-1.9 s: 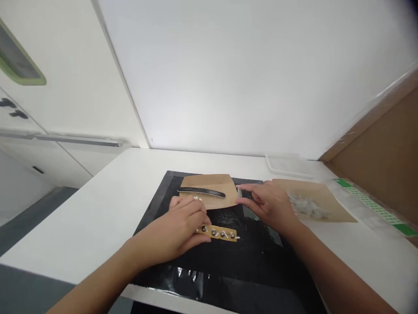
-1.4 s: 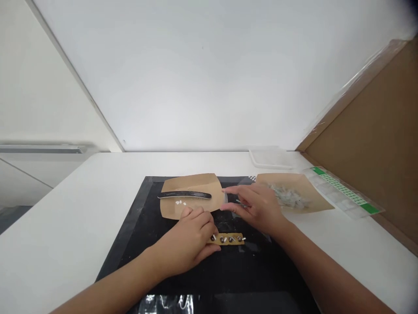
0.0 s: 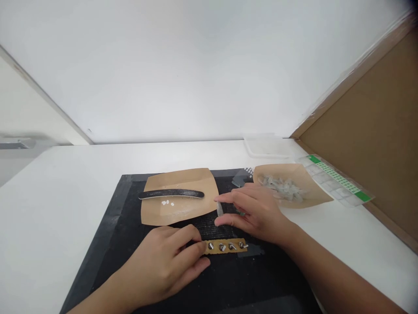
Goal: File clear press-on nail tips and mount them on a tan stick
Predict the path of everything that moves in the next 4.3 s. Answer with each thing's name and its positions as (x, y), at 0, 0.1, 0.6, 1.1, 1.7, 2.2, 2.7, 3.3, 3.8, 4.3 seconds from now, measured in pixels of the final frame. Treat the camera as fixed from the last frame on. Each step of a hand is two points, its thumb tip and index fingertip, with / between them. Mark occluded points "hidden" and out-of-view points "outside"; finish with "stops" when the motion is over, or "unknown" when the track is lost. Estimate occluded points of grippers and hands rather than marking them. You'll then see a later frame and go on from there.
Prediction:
tan stick with metal pegs: (221, 247) (222, 246) (222, 246) (223, 248) (222, 249) (213, 247) (212, 247) (213, 247) (214, 247) hidden
clear press-on nail tip: (219, 209) (219, 210) (219, 211) (217, 211) (212, 229) (205, 250) (204, 250) stops
left hand: (203, 258)/(205, 252) (203, 256)/(207, 248) (205, 249)/(213, 246) (208, 250)/(211, 253) (204, 245)/(200, 242) (203, 258)/(195, 251) (201, 256)/(191, 252) (199, 256)/(192, 252) (200, 255)/(193, 252) (200, 254)/(188, 254)
right hand: (215, 222)/(218, 200) (215, 222)/(218, 200) (215, 224)/(218, 201) (214, 225)/(218, 202) (209, 252)/(210, 219) (200, 278)/(209, 241) (198, 277)/(210, 242) (195, 272)/(213, 247) (198, 284)/(209, 240) (200, 265)/(207, 254)

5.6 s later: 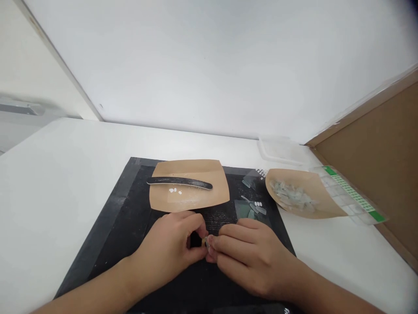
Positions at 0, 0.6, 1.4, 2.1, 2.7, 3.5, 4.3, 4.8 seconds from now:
tan stick with metal pegs: hidden hidden hidden (228, 246) (230, 256) stops
clear press-on nail tip: (210, 244) (208, 244) (208, 245) (210, 258) stops
left hand: (204, 247)/(202, 241) (200, 247)/(200, 243) (204, 247)/(202, 238) (205, 249)/(206, 238) (207, 253)/(208, 248) stops
right hand: (214, 250)/(228, 263) (213, 254)/(225, 267) (217, 248)/(227, 258) (265, 190)/(259, 191) (260, 205)/(258, 206) (261, 189)/(257, 189) (259, 203)/(260, 207) (257, 202)/(258, 207)

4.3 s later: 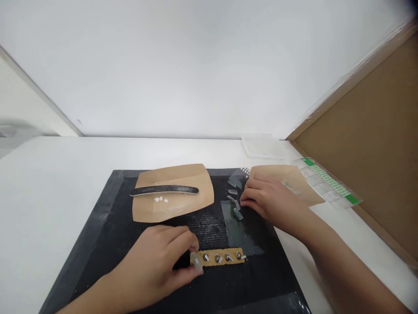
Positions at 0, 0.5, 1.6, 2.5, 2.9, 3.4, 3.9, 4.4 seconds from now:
tan stick with metal pegs: (217, 257) (217, 257) (216, 258) (208, 256) stops
small white adhesive pad: hidden hidden (241, 199) (205, 254) stops
left hand: (196, 260)/(195, 254) (196, 261)/(194, 255) (208, 276)/(204, 251) (201, 258)/(205, 263) stops
right hand: (244, 200)/(245, 204) (241, 200)/(244, 204) (242, 193)/(246, 198) (211, 257)/(215, 256) (210, 257)/(214, 257) (210, 257)/(213, 258) (209, 256)/(211, 257) (210, 254)/(211, 254)

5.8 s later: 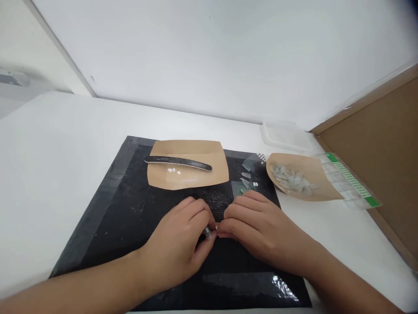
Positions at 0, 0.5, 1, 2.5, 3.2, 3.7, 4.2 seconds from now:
tan stick with metal pegs: hidden (222, 227) (221, 227) (230, 230) (229, 231) (228, 230) (227, 227)
left hand: (210, 230)/(215, 233) (211, 230)/(215, 233) (211, 229)/(217, 232) (217, 238)/(233, 230) (216, 235)/(228, 231) (216, 234)/(227, 229) (216, 232)/(227, 228)
right hand: (223, 229)/(228, 234) (222, 240)/(229, 238) (221, 243)/(226, 233) (256, 184)/(248, 183) (245, 240)/(247, 239) (242, 236)/(250, 242) (239, 229)/(247, 235)

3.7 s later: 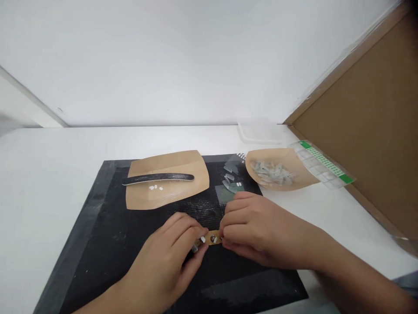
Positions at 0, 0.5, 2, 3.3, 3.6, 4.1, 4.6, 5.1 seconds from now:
small metal peg: hidden hidden hidden hidden (231, 228) (231, 231) (231, 231) (236, 239)
right hand: (226, 241)/(234, 246) (223, 234)/(232, 238) (213, 241)/(212, 240) (218, 237)/(208, 231) (236, 233)/(233, 225) (234, 237)/(235, 236) (239, 237)/(237, 235) (237, 248)/(237, 234)

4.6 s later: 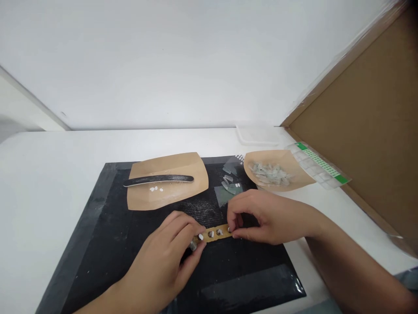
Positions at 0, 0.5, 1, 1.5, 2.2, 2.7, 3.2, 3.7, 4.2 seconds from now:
small metal peg: (230, 230) (234, 238) (235, 245) (235, 233) (228, 223) stops
right hand: (237, 236)/(235, 235) (235, 247)/(235, 234) (245, 260)/(244, 238) (245, 229)/(244, 234) (228, 227)/(229, 225) (229, 226)/(231, 225) (231, 231)/(227, 219) (232, 225)/(230, 223) (232, 225)/(235, 226)

